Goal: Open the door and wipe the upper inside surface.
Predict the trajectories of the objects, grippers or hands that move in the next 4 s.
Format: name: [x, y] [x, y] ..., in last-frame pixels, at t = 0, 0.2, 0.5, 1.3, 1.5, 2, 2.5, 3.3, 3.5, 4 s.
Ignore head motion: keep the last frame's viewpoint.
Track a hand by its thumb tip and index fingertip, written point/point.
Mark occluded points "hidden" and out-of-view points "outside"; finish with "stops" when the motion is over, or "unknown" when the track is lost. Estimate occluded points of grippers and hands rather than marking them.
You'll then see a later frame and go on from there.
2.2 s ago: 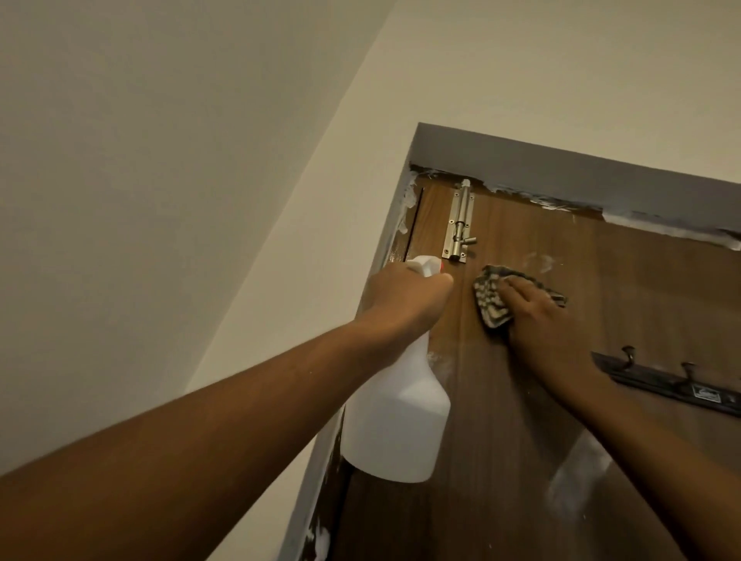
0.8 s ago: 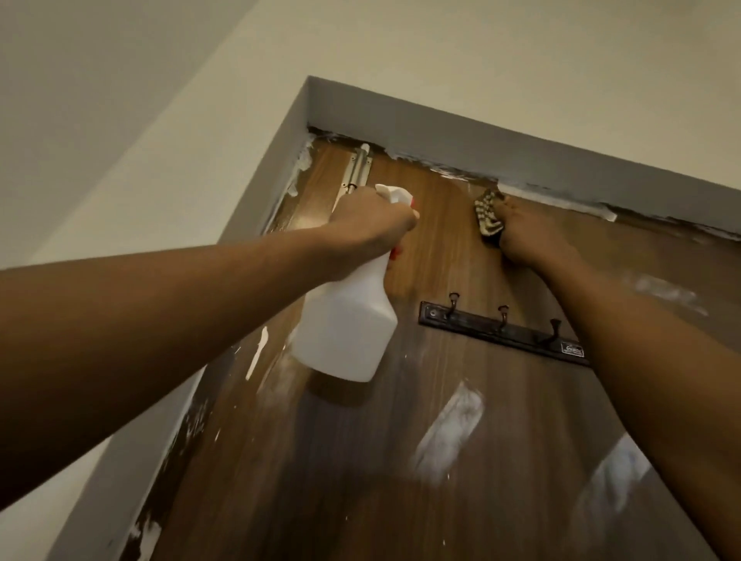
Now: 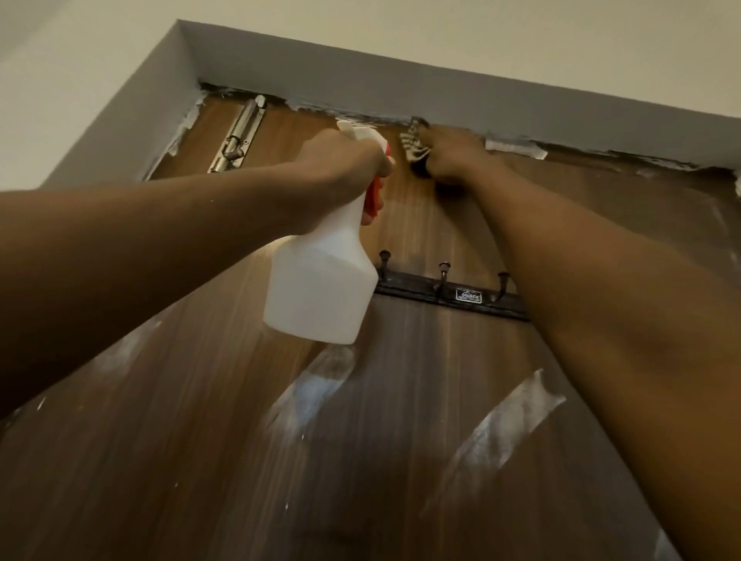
white spray bottle with red nozzle: [331, 245] [349, 233] [359, 267] [490, 277] [524, 286] [551, 289] [587, 325] [534, 363] [483, 359] [366, 333]
checkered cleaning cloth: [419, 147] [437, 185] [494, 154] [576, 195] [605, 171] [611, 198] [692, 216] [610, 218] [628, 262] [539, 245]
left hand: [389, 163]/[380, 170] [400, 146]/[392, 155] [417, 171]/[402, 180] [567, 187]/[535, 186] [605, 190]/[573, 192] [638, 195]/[599, 193] [663, 227]/[633, 237] [592, 252]/[579, 257] [556, 244]/[510, 234] [442, 210]/[407, 208]
right hand: [429, 160]/[423, 130] [449, 199]/[434, 162] [493, 159]/[493, 139] [576, 204]/[569, 176] [599, 175]/[601, 155] [611, 210]/[605, 182] [686, 227]/[684, 201] [604, 233]/[603, 201] [636, 281]/[613, 241] [540, 248]/[526, 229]

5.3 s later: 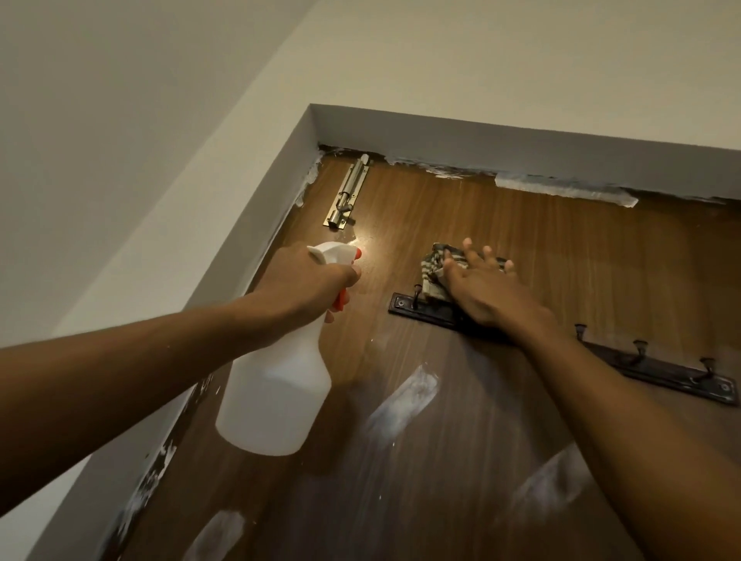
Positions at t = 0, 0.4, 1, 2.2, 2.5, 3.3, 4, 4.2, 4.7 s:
white spray bottle with red nozzle: [284, 359] [293, 350] [343, 361] [403, 373] [418, 379] [491, 431] [516, 511] [559, 550] outside
checkered cleaning cloth: [452, 271] [407, 273] [492, 300] [624, 320] [630, 300] outside outside outside outside
left hand: [356, 266]/[336, 258] [356, 262]/[338, 249] [405, 276]/[387, 269] [461, 284]/[440, 282] [481, 290]/[451, 277] [552, 330]/[531, 324] [577, 394]/[534, 379] [614, 420]/[567, 408] [729, 505]/[660, 473]
right hand: [447, 262]/[450, 246] [405, 254]/[412, 268] [523, 276]/[529, 289] [655, 316]/[647, 301] [686, 285]/[671, 277] outside outside outside outside

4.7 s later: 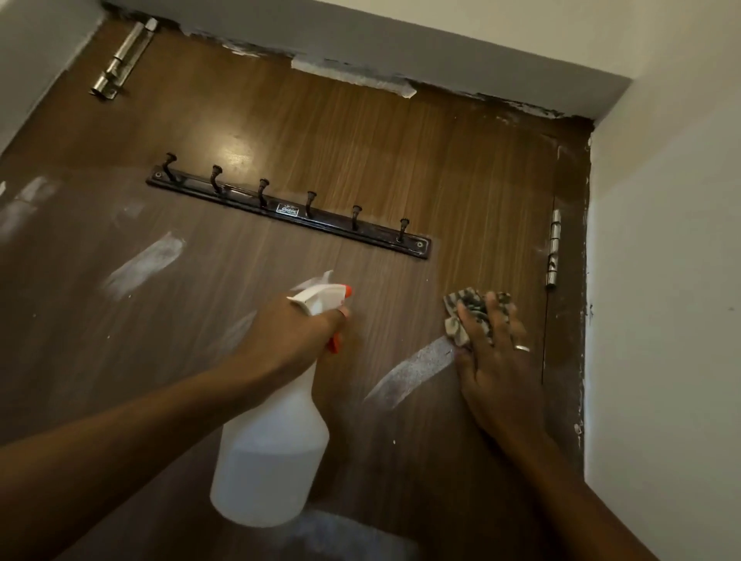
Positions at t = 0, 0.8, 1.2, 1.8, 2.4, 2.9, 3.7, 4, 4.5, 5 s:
white spray bottle with red nozzle: [279, 416] [177, 415] [95, 400] outside outside outside outside outside outside outside
checkered cleaning cloth: [476, 316] [375, 265] [375, 258] [260, 230] [181, 222] [128, 202] [107, 173] outside outside [10, 262]
left hand: [343, 308]/[324, 298] [258, 295]/[250, 274] [189, 284]/[191, 267] [76, 262]/[90, 249] [28, 244]/[40, 229] outside outside outside outside outside
right hand: [457, 346]/[462, 308] [351, 291]/[364, 251] [348, 279]/[366, 248] [234, 250]/[251, 214] [158, 247]/[171, 210] [102, 227]/[122, 191] [84, 187]/[110, 160] outside outside outside

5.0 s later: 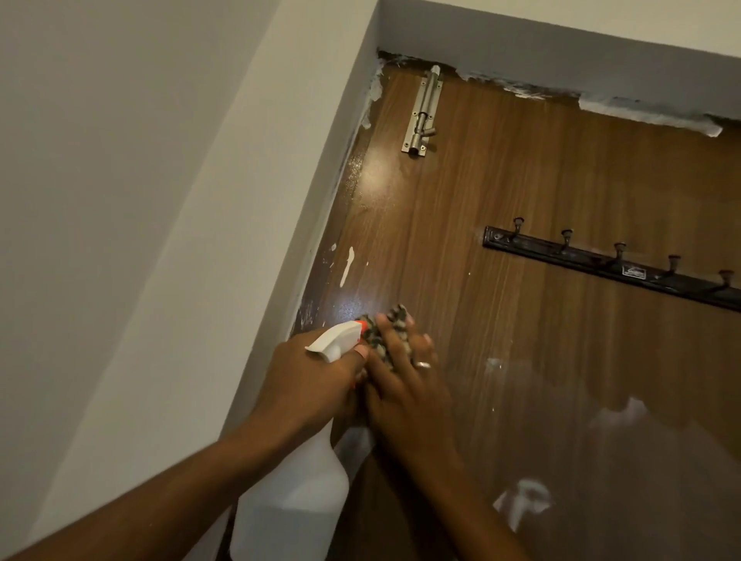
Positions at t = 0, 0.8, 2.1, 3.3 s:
white spray bottle with red nozzle: [298, 457] [358, 496] outside outside
checkered cleaning cloth: [386, 332] [522, 311] [635, 449] outside
left hand: [363, 343]/[360, 332] [413, 388]/[399, 375] [586, 448]/[573, 445] [733, 496]/[693, 488]
right hand: [368, 373]/[362, 336] [493, 329]/[506, 294] [618, 480]/[618, 433] outside

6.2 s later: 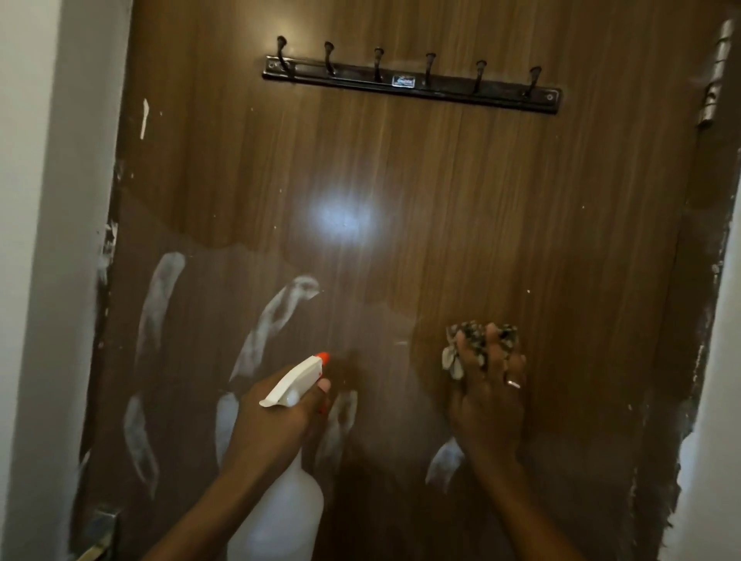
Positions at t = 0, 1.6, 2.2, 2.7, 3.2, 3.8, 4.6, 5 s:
white spray bottle with red nozzle: [280, 477] [102, 454] [56, 454] outside outside outside outside outside
checkered cleaning cloth: [478, 348] [341, 310] [290, 283] [264, 264] [211, 247] [180, 346] [185, 333] [248, 380]
left hand: [327, 383]/[330, 361] [160, 359]/[163, 348] [115, 349]/[109, 336] [65, 340]/[68, 328] outside outside/[11, 350] [17, 384]/[36, 371] [55, 391]/[65, 376]
right hand: [456, 378]/[460, 337] [312, 328]/[331, 292] [260, 304]/[276, 268] [240, 283]/[259, 246] [193, 269]/[200, 233] [174, 375]/[161, 337] [163, 355]/[174, 317] [234, 406]/[230, 363]

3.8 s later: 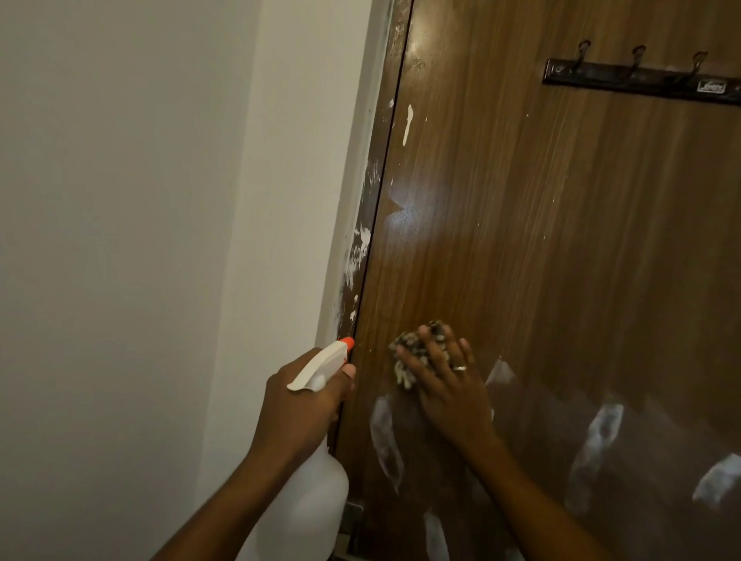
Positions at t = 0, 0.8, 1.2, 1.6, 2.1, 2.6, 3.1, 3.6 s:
white spray bottle with red nozzle: [303, 468] [329, 492] [364, 499] [417, 505] [454, 509] [527, 525] [594, 541] [631, 542]
checkered cleaning cloth: [421, 352] [437, 340] [498, 389] [482, 426] [526, 435] [570, 434] [625, 446] [699, 433]
left hand: [344, 369]/[332, 358] [374, 396]/[352, 379] [416, 405]/[406, 389] [450, 419]/[451, 396] [487, 428]/[472, 411] [556, 446]/[530, 425] [612, 456]/[591, 437] [664, 462]/[621, 439]
right hand: [412, 380]/[407, 343] [418, 362]/[422, 324] [474, 413]/[487, 373] [469, 447]/[475, 407] [510, 459]/[512, 418] [556, 463]/[560, 420] [609, 477]/[611, 431] [666, 458]/[682, 410]

